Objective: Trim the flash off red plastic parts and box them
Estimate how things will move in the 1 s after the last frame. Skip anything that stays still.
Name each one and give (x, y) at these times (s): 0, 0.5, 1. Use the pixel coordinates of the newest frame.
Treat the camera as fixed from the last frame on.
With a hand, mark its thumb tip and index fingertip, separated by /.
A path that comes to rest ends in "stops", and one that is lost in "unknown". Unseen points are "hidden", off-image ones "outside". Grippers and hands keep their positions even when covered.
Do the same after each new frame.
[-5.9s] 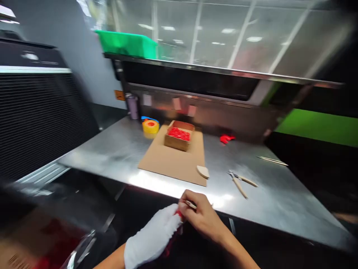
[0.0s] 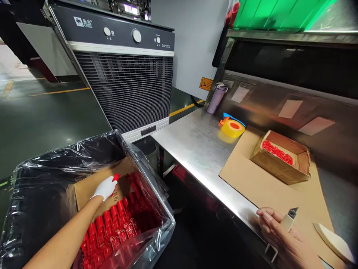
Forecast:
red plastic part: (116, 179) (118, 191) hidden

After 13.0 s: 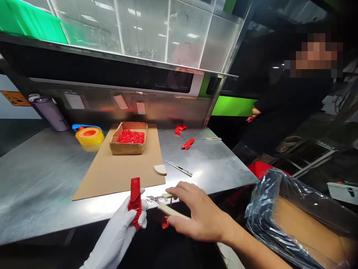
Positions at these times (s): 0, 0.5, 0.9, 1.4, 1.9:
cream-handled cutting pliers: (165, 204) (153, 220) (145, 212) stops
left hand: (141, 205)/(144, 198) (144, 208)/(145, 210) (145, 212)/(147, 207) (141, 212)/(145, 204) (143, 211)/(144, 210)
right hand: (171, 219)/(166, 197) (157, 236)/(156, 213) (157, 228)/(154, 220) (158, 223)/(154, 223) (155, 225)/(153, 215)

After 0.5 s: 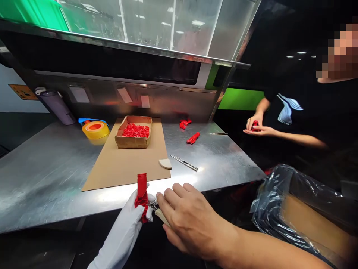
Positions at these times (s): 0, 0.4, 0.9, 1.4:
cream-handled cutting pliers: (159, 212) (152, 205) stops
right hand: (164, 228)/(163, 206) (164, 221)/(161, 213) (165, 215)/(161, 215) (162, 217)/(160, 208)

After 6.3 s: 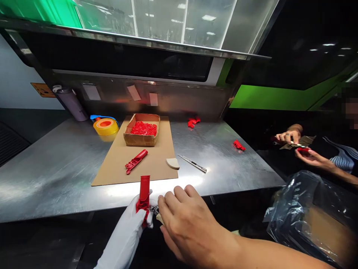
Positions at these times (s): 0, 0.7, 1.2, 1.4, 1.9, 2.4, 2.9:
cream-handled cutting pliers: (158, 214) (153, 212) stops
left hand: (148, 203)/(151, 205) (148, 212)/(152, 202) (152, 202)/(154, 210) (150, 204)/(151, 202) (152, 203)/(152, 197) (153, 202)/(153, 199) (153, 208)/(155, 206)
right hand: (164, 225)/(166, 211) (164, 223)/(165, 221) (165, 218)/(163, 216) (162, 220)/(163, 216) (167, 218)/(164, 220) (163, 221)/(164, 216) (168, 220)/(165, 219)

